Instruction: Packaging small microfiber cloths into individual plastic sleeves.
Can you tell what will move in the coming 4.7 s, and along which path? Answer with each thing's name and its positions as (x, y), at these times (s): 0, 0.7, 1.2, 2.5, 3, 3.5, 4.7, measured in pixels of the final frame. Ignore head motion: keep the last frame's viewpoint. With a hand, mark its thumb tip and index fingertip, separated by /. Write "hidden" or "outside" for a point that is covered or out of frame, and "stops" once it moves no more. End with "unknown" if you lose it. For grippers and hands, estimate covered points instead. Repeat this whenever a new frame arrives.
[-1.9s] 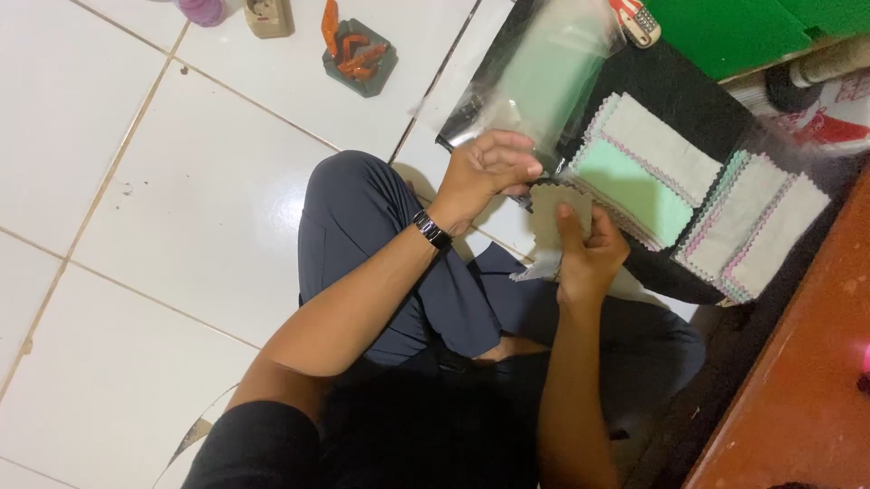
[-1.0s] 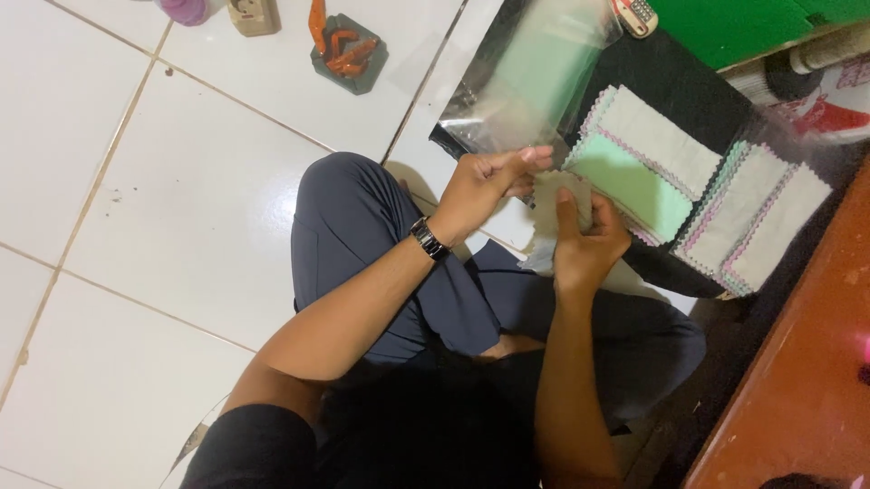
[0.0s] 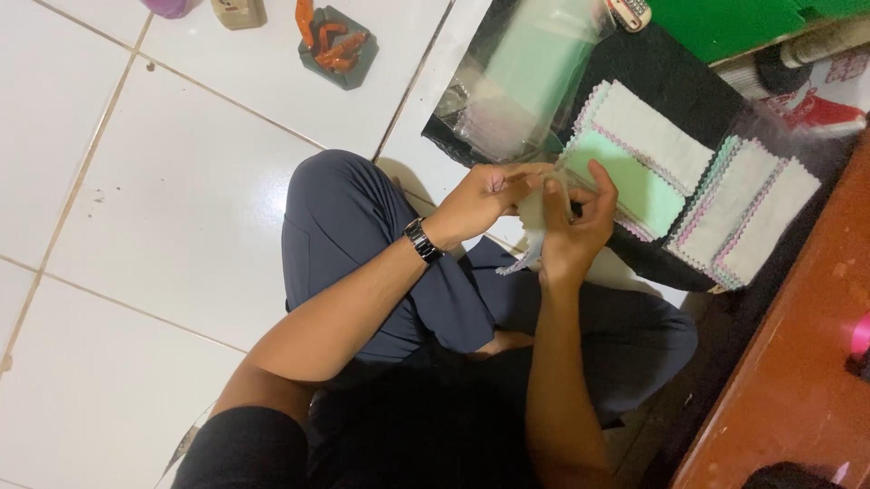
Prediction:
grey and pink microfiber cloth: (536, 223) (545, 223) (545, 221) (556, 231) (549, 221) (547, 234) (553, 235)
clear plastic sleeve: (508, 125) (520, 134) (514, 130) (535, 148) (523, 130) (483, 121) (528, 149)
left hand: (529, 182)/(546, 175) (531, 205)/(544, 201) (523, 169)/(553, 166) (546, 200)/(556, 198) (541, 189)/(550, 184) (536, 185)/(542, 176) (548, 203)/(552, 194)
right hand: (556, 181)/(595, 163) (561, 186)/(588, 169) (558, 186)/(576, 171) (564, 198)/(585, 191) (557, 182)/(576, 179) (556, 190)/(563, 183) (579, 191)/(570, 196)

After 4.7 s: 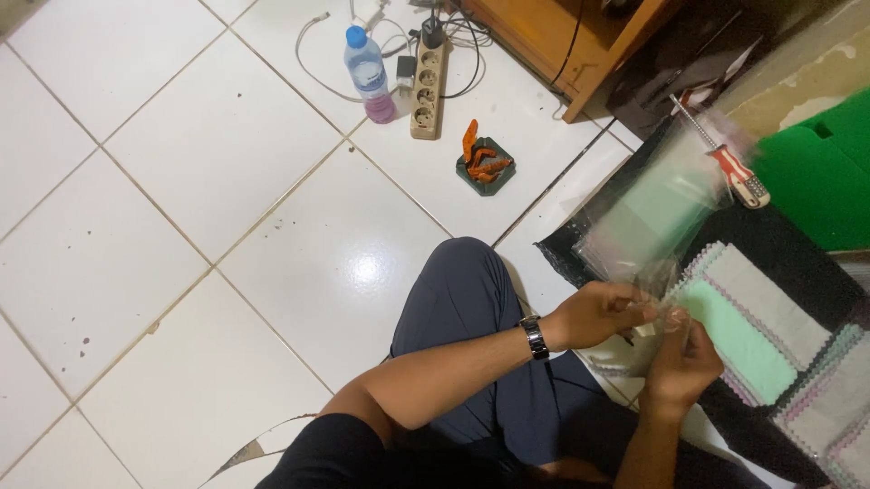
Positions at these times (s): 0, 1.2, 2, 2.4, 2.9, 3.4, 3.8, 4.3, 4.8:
grey and pink microfiber cloth: (644, 350) (655, 345) (658, 338) (645, 338) (653, 330) (648, 326) (642, 297) (637, 300) (636, 349)
clear plastic sleeve: (631, 265) (649, 263) (652, 260) (642, 258) (648, 267) (646, 269) (635, 257) (627, 262) (637, 295)
left hand: (646, 317)/(649, 311) (652, 323)/(649, 333) (646, 310)/(645, 317) (636, 304)/(641, 307) (647, 317)/(651, 325) (639, 321)/(647, 314) (637, 293)/(637, 307) (638, 301)/(634, 303) (616, 336)/(594, 283)
right hand: (678, 315)/(666, 317) (667, 327)/(672, 314) (667, 334)/(672, 332) (657, 331)/(660, 333) (659, 325)/(658, 322) (658, 327)/(659, 335) (658, 298)/(659, 296) (661, 312)/(663, 315) (659, 364)/(655, 369)

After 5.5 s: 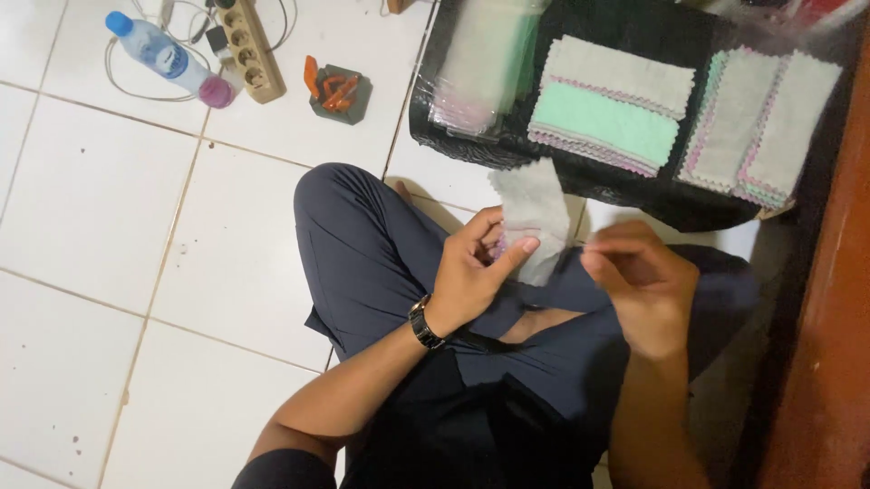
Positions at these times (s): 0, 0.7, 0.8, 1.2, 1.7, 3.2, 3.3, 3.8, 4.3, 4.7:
grey and pink microfiber cloth: (533, 217) (535, 219) (530, 220) (490, 269) (470, 304) (573, 279) (569, 284) (566, 251) (716, 156) outside
clear plastic sleeve: (533, 217) (532, 226) (528, 226) (508, 260) (508, 281) (572, 268) (568, 271) (574, 233) (731, 141) outside
left hand: (532, 243)/(528, 220) (539, 255)/(530, 202) (539, 257)/(520, 192) (526, 262)/(531, 237) (533, 294)/(542, 202) (576, 204)/(592, 180) (584, 234)/(594, 191) (521, 97)/(563, 86) (445, 62)/(454, 52) (425, 62)/(433, 51)
right hand: (577, 253)/(588, 243) (546, 244)/(555, 235) (548, 243)/(555, 239) (563, 262)/(563, 241) (623, 262)/(638, 250) (587, 283)/(601, 272) (586, 281)/(597, 269) (594, 267)/(605, 253) unknown

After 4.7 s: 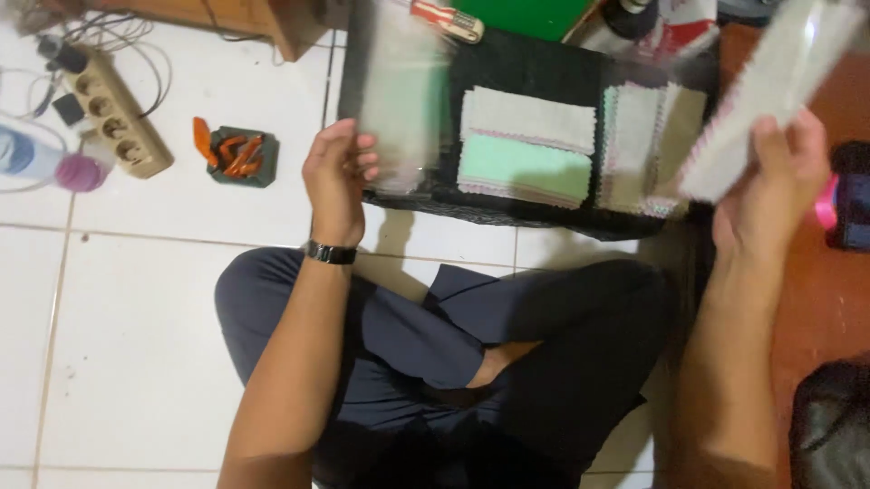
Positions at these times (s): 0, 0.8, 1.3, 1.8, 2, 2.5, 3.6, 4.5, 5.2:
grey and pink microfiber cloth: (764, 95) (625, 166) stops
clear plastic sleeve: (772, 82) (615, 161) stops
grey and pink microfiber cloth: (530, 120) (530, 120) (507, 125) (535, 111) (550, 109) (594, 213) (478, 310) (460, 245) (490, 226)
clear plastic sleeve: (402, 98) (402, 98) (402, 98) (390, 113) (383, 115) (401, 125) (374, 167) (404, 137) (408, 149)
left hand: (343, 137)/(350, 125) (355, 130)/(359, 124) (390, 154)/(374, 128) (372, 155)/(346, 111) (371, 147)/(348, 119) (403, 147)/(403, 127) (420, 253)/(429, 256) (432, 177)/(435, 164) (423, 166)/(412, 150)
right hand: (756, 138)/(773, 107) (556, 116)/(556, 114) (524, 123)/(530, 111) (545, 107)/(553, 91) (562, 89)/(567, 70) (612, 167)/(610, 130) (484, 296)/(474, 284) (460, 224)/(464, 218) (508, 198)/(504, 198)

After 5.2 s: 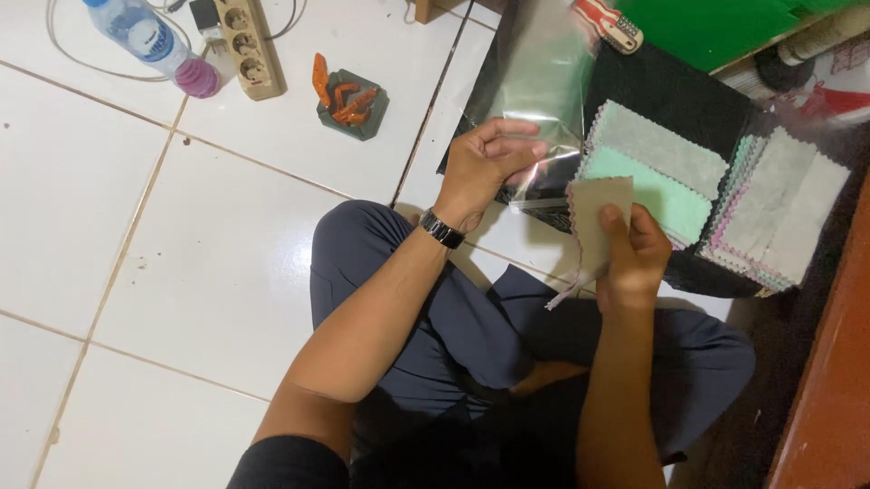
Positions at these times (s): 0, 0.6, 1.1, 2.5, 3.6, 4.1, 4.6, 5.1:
grey and pink microfiber cloth: (595, 231) (560, 216) (568, 219) (573, 207) (572, 198) (573, 198) (568, 176) (568, 181)
clear plastic sleeve: (540, 129) (521, 107) (515, 104) (520, 113) (536, 114) (546, 113) (544, 111) (551, 117)
left hand: (543, 151)/(533, 132) (554, 152)/(547, 135) (547, 142)/(532, 134) (565, 183)/(574, 132) (558, 180)/(570, 165) (567, 193)/(579, 172) (553, 172)/(560, 166) (549, 165)/(560, 180)
right hand: (612, 208)/(607, 207) (575, 193)/(576, 190) (584, 201)/(588, 201) (602, 178)/(614, 172) (591, 169)/(620, 157) (589, 164)/(604, 160) (577, 162)/(580, 166) (573, 161)/(573, 175)

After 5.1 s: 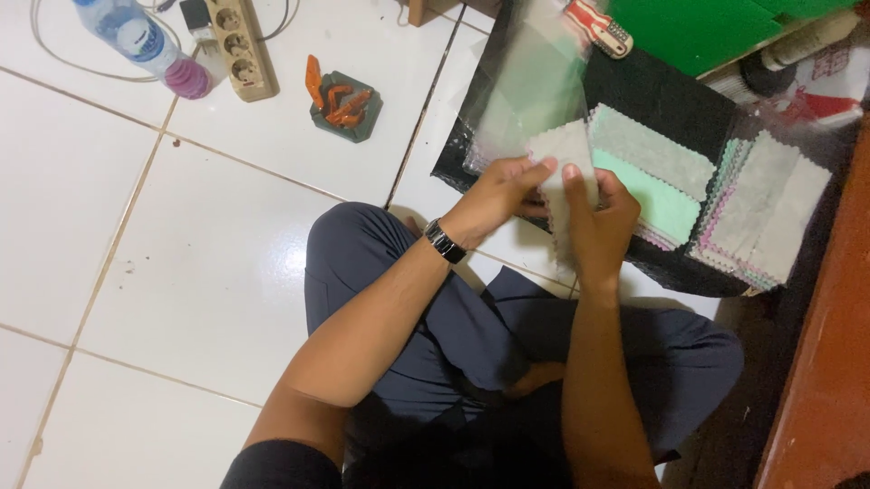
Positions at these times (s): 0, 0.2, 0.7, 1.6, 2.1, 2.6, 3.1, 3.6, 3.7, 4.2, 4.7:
grey and pink microfiber cloth: (564, 183) (567, 187) (572, 201) (590, 306) (754, 340) (765, 310) (752, 298) (700, 329) (702, 326) (690, 357) (677, 318)
clear plastic sleeve: (546, 120) (553, 126) (570, 163) (597, 310) (747, 346) (752, 319) (742, 309) (700, 329) (702, 326) (690, 357) (677, 318)
left hand: (545, 167)/(556, 181) (547, 189)/(557, 198) (559, 201)/(552, 220) (568, 315)/(579, 301) (750, 343)/(704, 352) (729, 340)/(726, 316) (693, 348)/(722, 273) (695, 363)/(718, 290) (703, 357)/(712, 283) (720, 353)/(693, 263) (650, 348)/(678, 282)
right hand: (569, 164)/(569, 177) (572, 169)/(574, 180) (581, 196)/(584, 207) (636, 328)/(631, 312) (805, 379)/(821, 375) (765, 348)/(776, 350) (747, 342)/(778, 336) (705, 352)/(731, 346) (706, 352)/(723, 346) (710, 363)/(728, 356) (719, 364)/(752, 362)

